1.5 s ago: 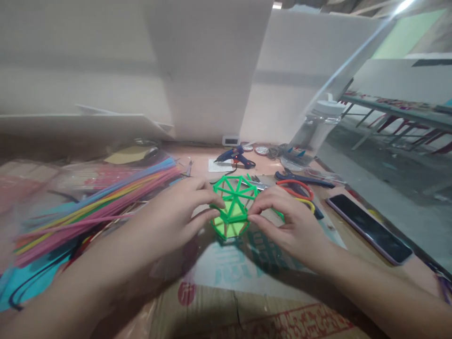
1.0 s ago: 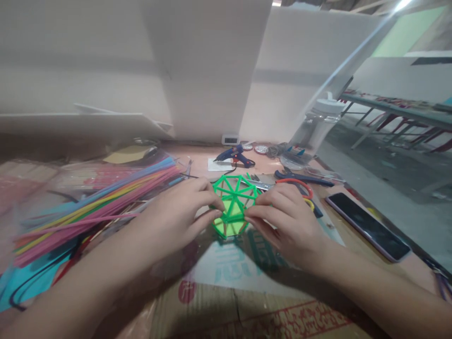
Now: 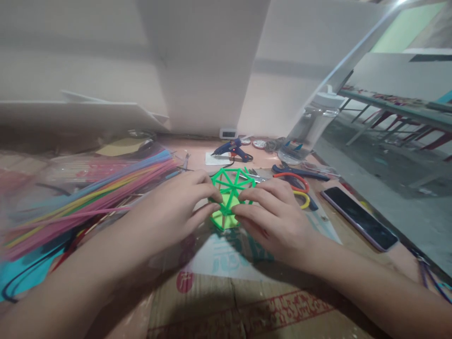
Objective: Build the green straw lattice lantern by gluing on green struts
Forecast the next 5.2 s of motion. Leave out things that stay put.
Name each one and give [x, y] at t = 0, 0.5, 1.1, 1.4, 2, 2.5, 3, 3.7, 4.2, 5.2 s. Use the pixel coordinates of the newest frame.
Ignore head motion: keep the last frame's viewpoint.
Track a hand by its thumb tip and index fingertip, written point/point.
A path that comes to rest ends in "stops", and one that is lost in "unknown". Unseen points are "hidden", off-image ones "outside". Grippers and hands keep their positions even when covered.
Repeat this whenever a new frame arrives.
left hand: [217, 203]/[221, 206] [217, 205]/[221, 208] [218, 203]/[220, 210] [218, 204]/[221, 205] [232, 215]/[231, 210] [231, 212]/[230, 210] [229, 218]/[237, 207] [219, 199]/[225, 197] [216, 204]/[221, 206] [217, 204]/[221, 214]
right hand: [239, 215]/[234, 213] [238, 212]/[235, 211] [236, 216]/[230, 212] [253, 207]/[241, 198] [252, 206]/[244, 204] [250, 207]/[245, 206] [250, 207]/[245, 206] [257, 203]/[248, 202] [247, 218]/[234, 211] [247, 213]/[239, 212]

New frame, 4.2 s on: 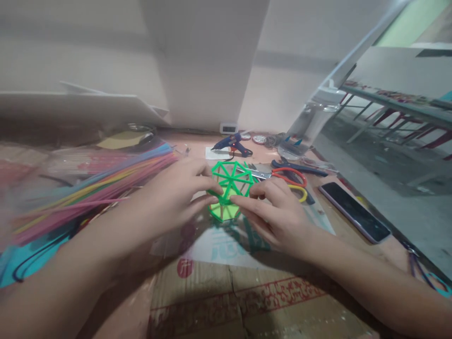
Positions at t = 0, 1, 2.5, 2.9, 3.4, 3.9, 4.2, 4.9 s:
green lattice lantern frame: [229, 191] [229, 190] [229, 194] [229, 194] [229, 194] [230, 192] [229, 191] [234, 179]
left hand: [215, 195]/[220, 198] [216, 195]/[220, 205] [205, 175]/[204, 180] [207, 177]/[210, 174] [173, 151]/[184, 140] [229, 196]/[225, 193] [225, 203]/[225, 186] [216, 187]/[226, 175]
right hand: [245, 209]/[232, 202] [245, 204]/[237, 203] [260, 172]/[260, 168] [256, 172]/[253, 168] [256, 172]/[253, 179] [246, 187]/[243, 185] [247, 192]/[244, 193] [244, 193]/[245, 200]

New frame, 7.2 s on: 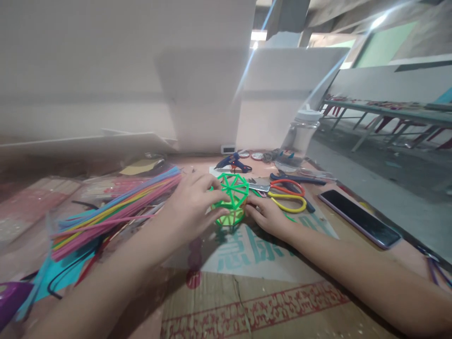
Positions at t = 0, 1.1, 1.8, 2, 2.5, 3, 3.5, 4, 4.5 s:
left hand: [228, 207]/[227, 204] [223, 197]/[220, 205] unknown
right hand: [245, 206]/[244, 213] [244, 207]/[242, 213] [244, 206]/[242, 212] [244, 206]/[242, 213] [243, 206]/[242, 211] [250, 201]/[249, 198] [249, 207]/[246, 215] [269, 173]/[275, 195] [240, 215]/[237, 216]

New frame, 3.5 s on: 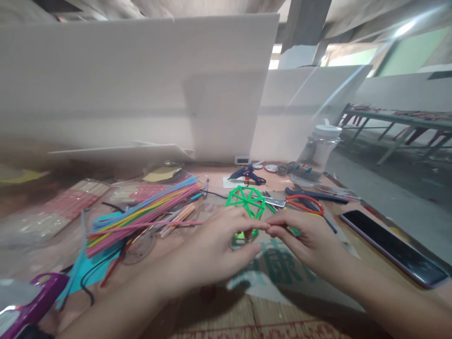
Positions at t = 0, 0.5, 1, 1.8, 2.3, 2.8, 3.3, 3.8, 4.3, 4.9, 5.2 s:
left hand: [258, 244]/[272, 231] [238, 212]/[243, 207] [242, 214]/[243, 215] [244, 220]/[242, 218] [243, 222]/[244, 224] [228, 197]/[227, 207] [232, 205]/[226, 211] [226, 201]/[223, 203] [234, 213]/[238, 213] [234, 212]/[239, 214] [239, 212]/[239, 212]
right hand: [266, 225]/[263, 232] [287, 192]/[293, 214] [255, 231]/[251, 230] [249, 229]/[251, 239] [250, 230]/[251, 240] [256, 224]/[260, 233] [270, 214]/[269, 221] [261, 222]/[255, 216] [248, 219]/[243, 221] [255, 218]/[249, 213] [261, 224]/[262, 226]

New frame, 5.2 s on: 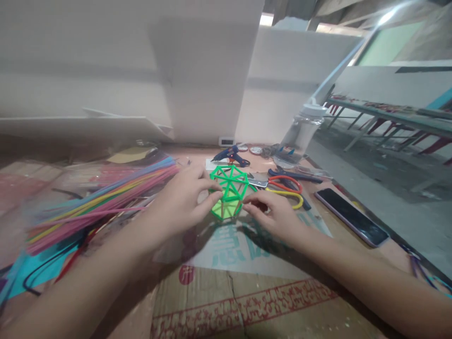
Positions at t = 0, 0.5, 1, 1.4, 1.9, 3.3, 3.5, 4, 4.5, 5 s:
red and yellow handled scissors: [278, 189] [278, 189] [277, 187] [285, 178] [261, 185] [260, 186] [260, 186] [272, 173] [261, 187] [275, 170]
left hand: [221, 192]/[221, 193] [221, 192]/[217, 201] [219, 195]/[218, 196] [217, 187]/[218, 186] [211, 186]/[219, 184] [219, 187]/[223, 184] [215, 188]/[222, 185] [217, 184]/[219, 184] [215, 184]/[217, 185] [213, 194]/[217, 198]
right hand: [244, 204]/[244, 206] [238, 205]/[235, 210] [279, 193]/[269, 185] [272, 181]/[273, 169] [255, 201]/[259, 183] [252, 198]/[259, 181] [254, 198]/[259, 182] [258, 191]/[265, 174] [254, 196]/[258, 181] [266, 179]/[269, 167]

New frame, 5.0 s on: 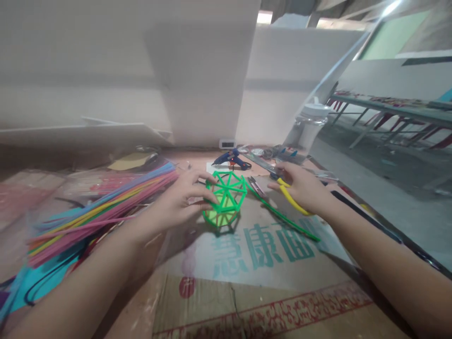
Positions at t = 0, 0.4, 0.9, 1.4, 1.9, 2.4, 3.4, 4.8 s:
green lattice lantern frame: [225, 199] [221, 201] [223, 202] [218, 205] [217, 205] [219, 207] [219, 204] [211, 227]
red and yellow handled scissors: [277, 176] [277, 186] [278, 188] [278, 188] [278, 188] [278, 188] [278, 188] [283, 182]
long green pipe cleaner: [281, 215] [281, 215] [278, 210] [268, 166] [251, 176] [250, 190] [225, 208] [290, 230]
left hand: [212, 202]/[217, 206] [198, 192]/[206, 187] [210, 190]/[214, 183] [206, 185]/[215, 179] [200, 170]/[206, 170] [216, 195]/[213, 196] [207, 203]/[211, 207] [214, 204]/[214, 199]
right hand: [268, 183]/[271, 171] [274, 190]/[271, 176] [265, 205]/[271, 205] [285, 173]/[276, 170] [284, 174]/[273, 176] [285, 179]/[269, 179] [233, 203]/[226, 210] [266, 189]/[267, 178]

